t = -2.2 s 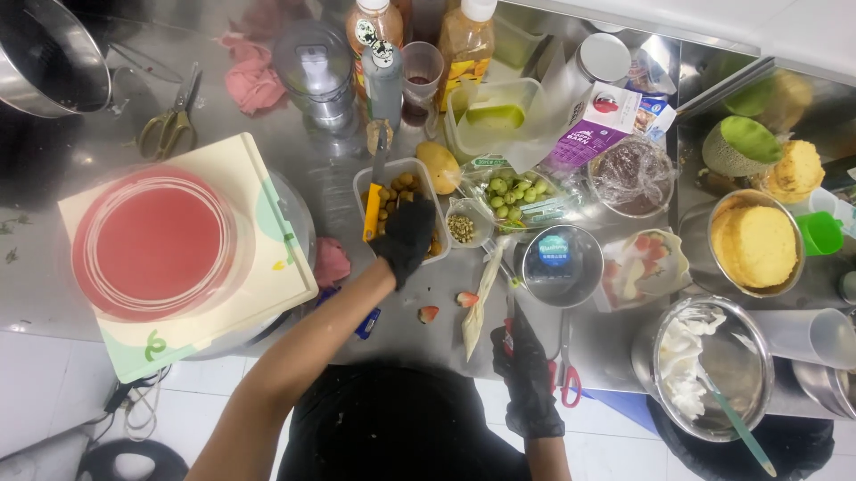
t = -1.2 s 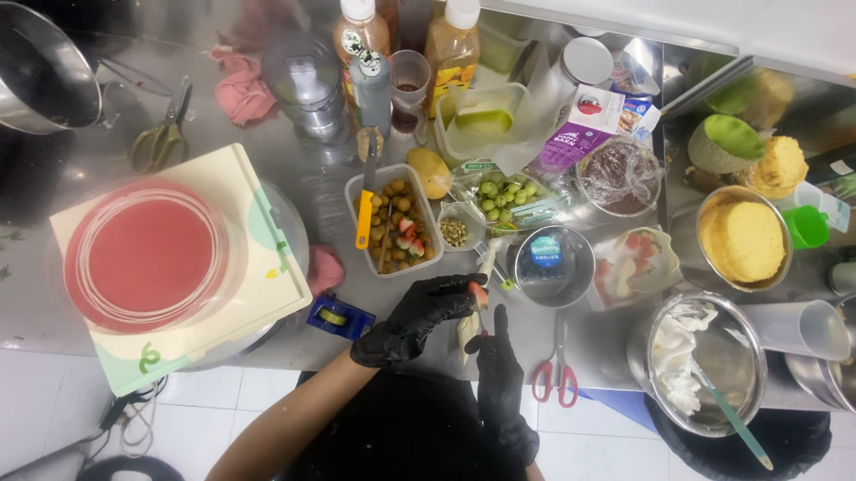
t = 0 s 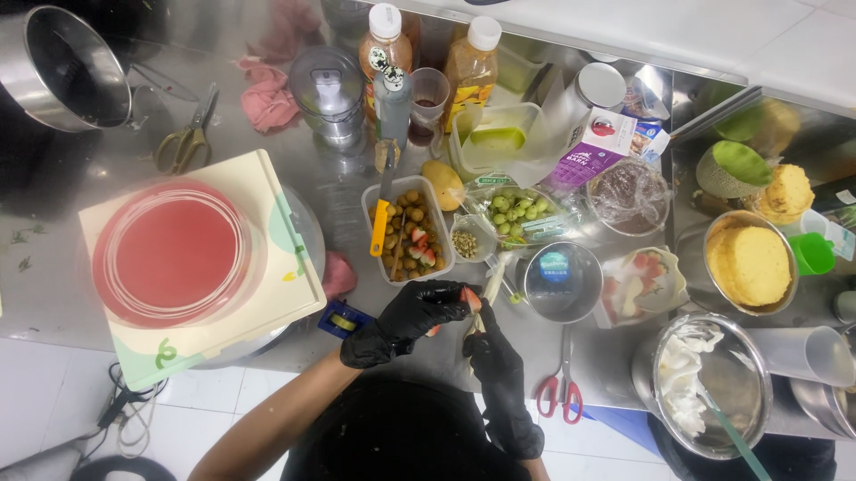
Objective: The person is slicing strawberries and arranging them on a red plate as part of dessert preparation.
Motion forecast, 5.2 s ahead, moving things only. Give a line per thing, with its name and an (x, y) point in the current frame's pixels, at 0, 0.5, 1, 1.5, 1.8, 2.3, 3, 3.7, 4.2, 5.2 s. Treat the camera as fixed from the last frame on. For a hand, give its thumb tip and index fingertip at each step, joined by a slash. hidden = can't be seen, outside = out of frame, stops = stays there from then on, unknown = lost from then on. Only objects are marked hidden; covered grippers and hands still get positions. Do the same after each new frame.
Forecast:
red-handled paring knife: hidden hidden (467, 314) (468, 332) (483, 327) (478, 327) (473, 321) (469, 325) (474, 321) hidden
small strawberry: (471, 299) (471, 301) (434, 246) (435, 244) hidden hidden hidden hidden hidden hidden
small strawberry: (432, 330) (432, 330) (432, 330) (432, 330) (442, 320) (455, 307) (464, 315) (464, 302) (466, 313) hidden
left hand: (463, 314)/(473, 295) (459, 319)/(468, 302) (434, 246)/(441, 234) (433, 244)/(430, 243) (439, 323)/(437, 310) (449, 316)/(457, 305) (457, 315)/(467, 305) (456, 312)/(463, 291) (457, 314)/(470, 307) (417, 255)/(424, 245)
right hand: (470, 356)/(484, 306) (477, 341)/(492, 299) (474, 330)/(469, 308) (476, 346)/(476, 325) (487, 352)/(488, 322) (478, 356)/(485, 315) (481, 345)/(476, 309) (472, 362)/(480, 316) (471, 353)/(485, 309) (602, 300)/(621, 294)

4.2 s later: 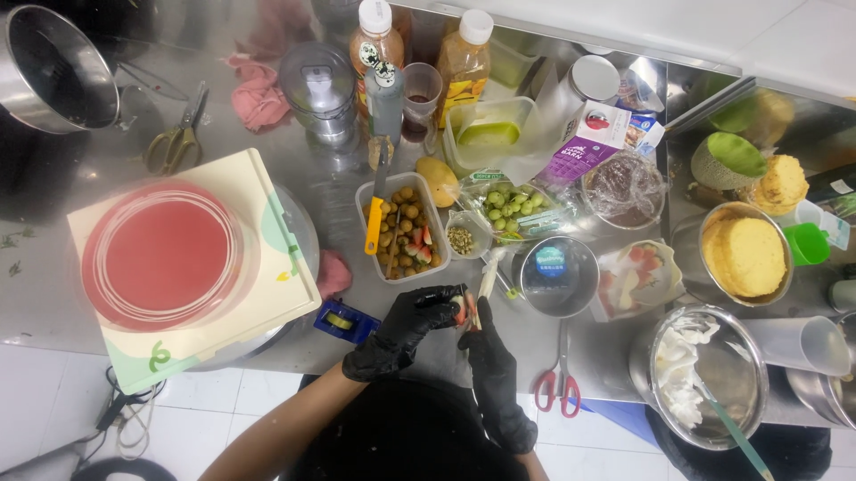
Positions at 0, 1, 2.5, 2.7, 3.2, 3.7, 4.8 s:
red-handled paring knife: (472, 318) hidden (484, 324) (484, 326) (477, 327) (470, 329) (440, 329)
strawberry with green top: hidden hidden (475, 296) (475, 305) (466, 303) (457, 302) hidden
left hand: (454, 311)/(468, 304) (414, 251)/(422, 241) (473, 310)/(481, 283) (469, 321)/(479, 301) (462, 320)/(467, 278) (442, 306)/(457, 275) (420, 241)/(418, 233)
right hand: (469, 350)/(483, 306) (601, 295)/(620, 288) (484, 358)/(490, 307) (478, 355)/(488, 312) (469, 341)/(488, 294) (474, 335)/(476, 291) (453, 324)/(452, 317)

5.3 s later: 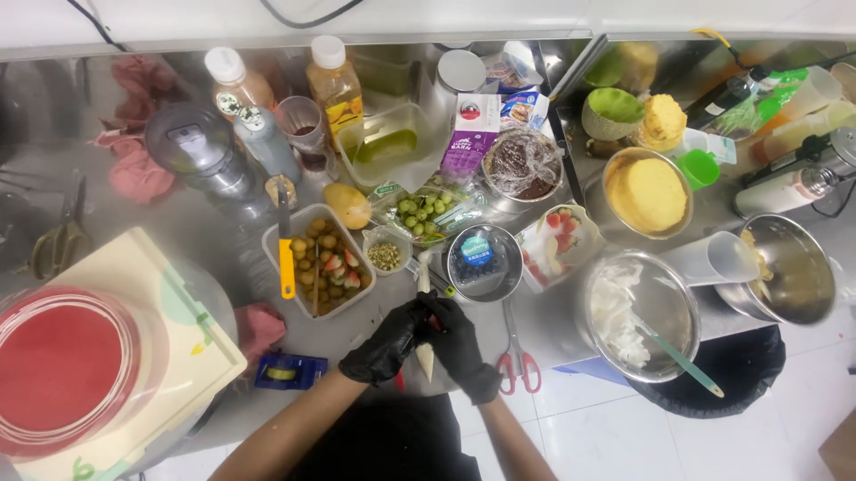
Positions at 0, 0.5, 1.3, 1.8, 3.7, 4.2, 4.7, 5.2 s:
round red cake on cream square board: (56, 371) (56, 371) (56, 371) (46, 349) (85, 329) stops
left hand: (423, 305)/(427, 297) (387, 392)/(395, 363) (229, 471)/(232, 465) (133, 437)/(155, 435) unknown
right hand: (416, 323)/(426, 298) (539, 259)/(551, 239) (362, 392)/(365, 386) (281, 435)/(280, 424) (344, 142)/(343, 140) (429, 284)/(430, 268) (428, 281)/(430, 261) (426, 277)/(425, 266)

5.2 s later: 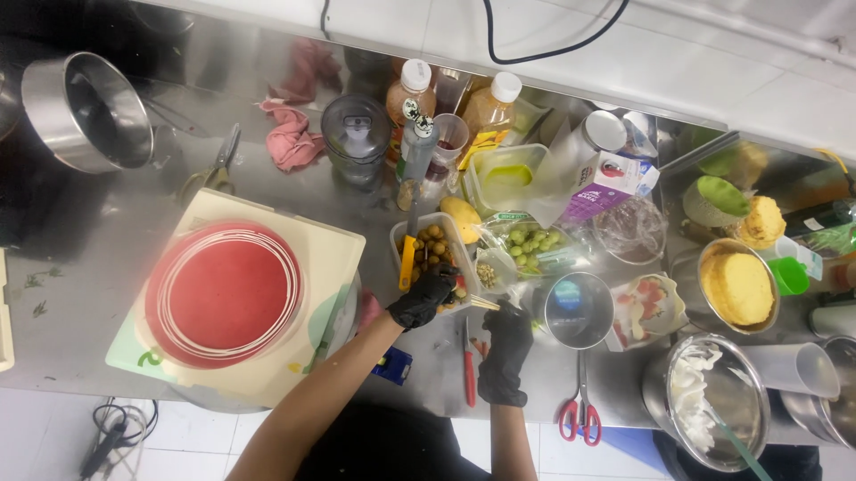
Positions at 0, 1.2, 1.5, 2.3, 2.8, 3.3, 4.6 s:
round red cake on cream square board: (225, 295) (225, 295) (225, 295) (225, 295) (225, 295) (225, 295) (242, 290)
strawberry half: hidden (459, 285) (467, 283) (434, 301) (365, 357) (296, 414) (243, 370)
bunch of wooden toothpicks: (484, 303) (482, 285) (496, 298) (455, 326) (393, 376) (343, 417) (309, 389)
left hand: (454, 278)/(460, 274) (457, 288)/(458, 284) (468, 286)/(465, 273) (420, 318)/(433, 293) (346, 377)/(359, 343) (267, 414)/(289, 391) (186, 367)/(234, 345)
right hand: (503, 311)/(502, 300) (498, 286)/(499, 287) (509, 292)/(525, 290) (478, 327)/(483, 315) (417, 364)/(412, 360) (362, 392)/(355, 382) (309, 363)/(290, 335)

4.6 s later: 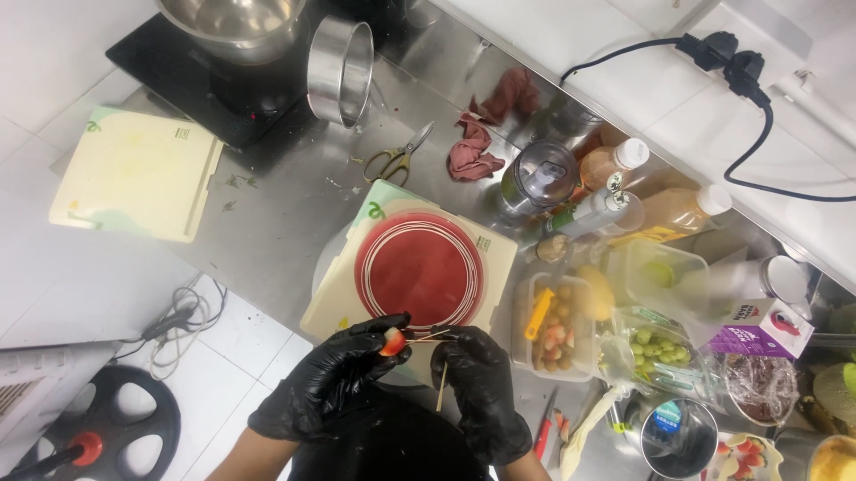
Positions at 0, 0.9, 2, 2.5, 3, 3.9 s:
round red cake on cream square board: (420, 274) (427, 277) (414, 288) (413, 289) (416, 285) (387, 266)
strawberry half: (393, 343) (408, 346) (394, 246) (398, 246) (390, 236) (375, 218)
bunch of wooden toothpicks: (441, 387) (452, 391) (456, 400) (438, 410) (446, 412) (572, 460)
left hand: (385, 331)/(404, 322) (405, 334)/(425, 324) (387, 242)/(391, 227) (394, 240)/(402, 214) (418, 240)/(429, 208) (555, 309)/(542, 311)
right hand: (446, 363)/(440, 331) (457, 372)/(449, 338) (456, 381)/(449, 370) (438, 395)/(430, 378) (442, 395)/(435, 379) (571, 430)/(575, 414)

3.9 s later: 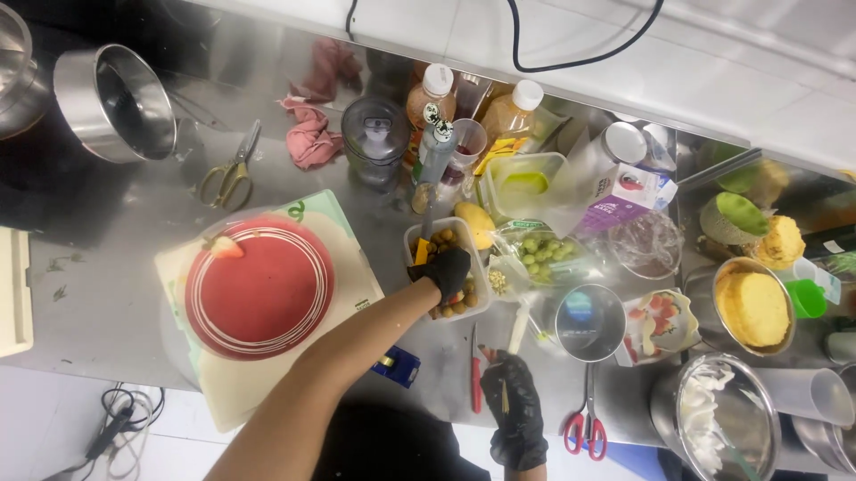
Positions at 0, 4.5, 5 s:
bunch of wooden toothpicks: (504, 395) hidden (510, 365)
left hand: (467, 261)/(459, 268) (300, 254)/(280, 196) (295, 250)/(287, 178)

